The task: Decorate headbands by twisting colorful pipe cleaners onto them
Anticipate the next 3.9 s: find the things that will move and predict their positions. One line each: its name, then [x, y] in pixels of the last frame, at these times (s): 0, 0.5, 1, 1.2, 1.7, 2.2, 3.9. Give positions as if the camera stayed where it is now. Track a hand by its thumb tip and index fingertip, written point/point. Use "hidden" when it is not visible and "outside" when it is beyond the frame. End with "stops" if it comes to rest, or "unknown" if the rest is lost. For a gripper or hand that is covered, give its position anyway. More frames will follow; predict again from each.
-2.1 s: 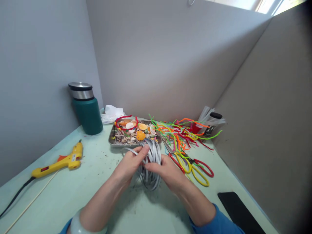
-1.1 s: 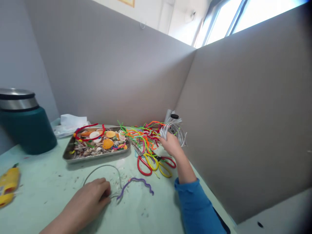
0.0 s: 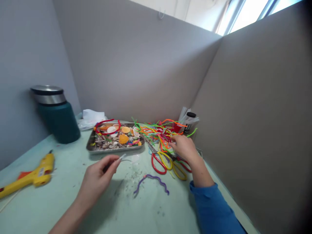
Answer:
single gray headband: [125, 161] [124, 170] [123, 169] [127, 167] [132, 175] [128, 187] [124, 198]
purple pipe cleaner: [152, 178] [152, 178] [150, 183] [158, 166] [156, 151] [154, 150] hidden
left hand: [121, 162]/[119, 162] [110, 153]/[113, 153] [109, 154]/[110, 155] [110, 155]/[110, 156] [117, 158]/[119, 160] [125, 163]/[126, 166] [128, 168]/[128, 174]
right hand: [169, 146]/[169, 144] [137, 165]/[135, 166] [149, 175]/[146, 176] [157, 157]/[156, 159] [169, 142]/[170, 145] [158, 137]/[157, 136] unknown

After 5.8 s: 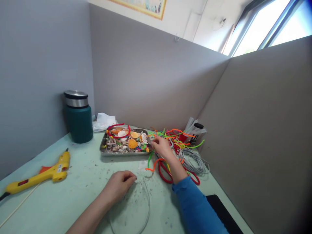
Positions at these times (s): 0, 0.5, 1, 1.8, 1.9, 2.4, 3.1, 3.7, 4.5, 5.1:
green pipe cleaner: [151, 156] [155, 143] [162, 151] [134, 175] [131, 174] [123, 179] [128, 181] [132, 184] [153, 163] [158, 165]
orange pipe cleaner: [157, 162] [145, 157] [163, 155] [160, 162] [159, 172] [158, 166] [168, 161] stops
light green pipe cleaner: hidden hidden [161, 143] [130, 155] [133, 151] [162, 141] stops
left hand: [137, 176]/[135, 185] [136, 178]/[136, 184] [135, 179]/[136, 185] [133, 164]/[132, 167] [131, 162]/[130, 163] [133, 164]/[133, 163] [139, 169]/[140, 172] [141, 174]/[144, 180] [141, 171]/[142, 178] [145, 178]/[145, 186]
right hand: [152, 143]/[151, 143] [152, 153]/[154, 148] [159, 143]/[162, 147] [139, 172]/[142, 176] [145, 165]/[148, 170] [158, 157]/[157, 152] [145, 148]/[141, 152] [153, 143]/[154, 145] [172, 136]/[171, 138] [178, 135]/[178, 136]

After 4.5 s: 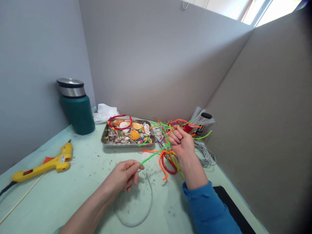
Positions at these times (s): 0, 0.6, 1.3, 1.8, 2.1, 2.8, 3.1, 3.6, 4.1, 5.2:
single gray headband: [133, 201] [133, 201] [133, 201] [133, 201] [133, 201] [133, 201] [137, 198] [127, 178] [135, 161] [134, 155]
green pipe cleaner: [155, 155] [161, 157] [159, 192] [160, 193] [141, 160] [141, 163] hidden hidden hidden [138, 159]
left hand: [143, 163]/[144, 169] [146, 170]/[146, 178] [136, 159]/[138, 155] [137, 157]/[136, 163] [140, 159]/[137, 166] [141, 160]/[138, 168] [156, 193]/[147, 190] [144, 187]/[146, 181] [143, 165]/[143, 156] [136, 156]/[136, 165]
right hand: [176, 126]/[176, 128] [184, 125]/[183, 126] [142, 159]/[143, 169] [142, 158]/[144, 167] [142, 155]/[145, 166] [144, 161]/[143, 167] [151, 161]/[151, 164] [147, 166]/[146, 170] [145, 151]/[144, 155] [138, 157]/[137, 159]

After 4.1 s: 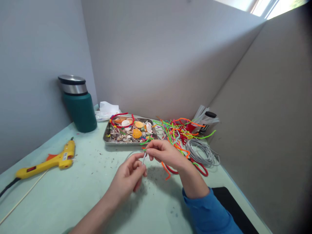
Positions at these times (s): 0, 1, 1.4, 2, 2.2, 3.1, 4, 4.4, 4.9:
single gray headband: [138, 160] [137, 154] [133, 155] [142, 158] [137, 157] [190, 135] [158, 177] [159, 187] [165, 187]
green pipe cleaner: hidden [141, 158] [150, 163] hidden hidden [210, 143] [210, 206] [208, 211] [212, 216]
left hand: [146, 165]/[146, 155] [139, 155]/[139, 164] [137, 169]/[137, 180] [142, 158]/[144, 172] [135, 160]/[139, 168] [189, 130]/[187, 138] [166, 158]/[161, 153] [163, 160]/[162, 157] [166, 164]/[165, 160]
right hand: [148, 151]/[147, 154] [142, 157]/[140, 158] [142, 166]/[141, 170] [145, 156]/[141, 158] [142, 156]/[136, 158] [203, 127]/[198, 127] [164, 160]/[161, 160] [166, 160]/[166, 158] [169, 165]/[169, 161]

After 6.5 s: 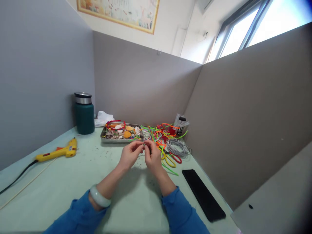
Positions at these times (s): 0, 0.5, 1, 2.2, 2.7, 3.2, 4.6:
single gray headband: [141, 155] [141, 151] [141, 156] [136, 161] [137, 160] [139, 157] [138, 163]
green pipe cleaner: [169, 170] [166, 171] [168, 169] [140, 144] [143, 144] [146, 147] [145, 148]
left hand: [144, 145]/[145, 144] [142, 144]/[143, 147] [144, 145]/[144, 146] [135, 139]/[133, 143] [139, 141]/[137, 145] [142, 146]/[140, 149] [144, 149]/[144, 147]
right hand: [146, 147]/[144, 143] [145, 148]/[143, 145] [146, 147]/[144, 146] [145, 149]/[142, 151] [152, 146]/[149, 146] [151, 146]/[147, 145] [145, 150]/[145, 150]

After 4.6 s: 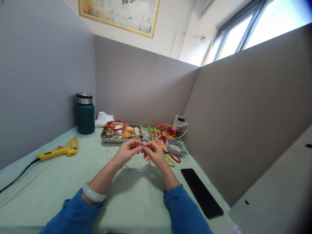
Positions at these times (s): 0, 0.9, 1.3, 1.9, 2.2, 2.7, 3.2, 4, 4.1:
left hand: [144, 147]/[144, 145] [142, 146]/[141, 145] [140, 145]/[141, 144] [143, 147]/[143, 146] [142, 148]/[142, 147] [142, 147]/[139, 151] stops

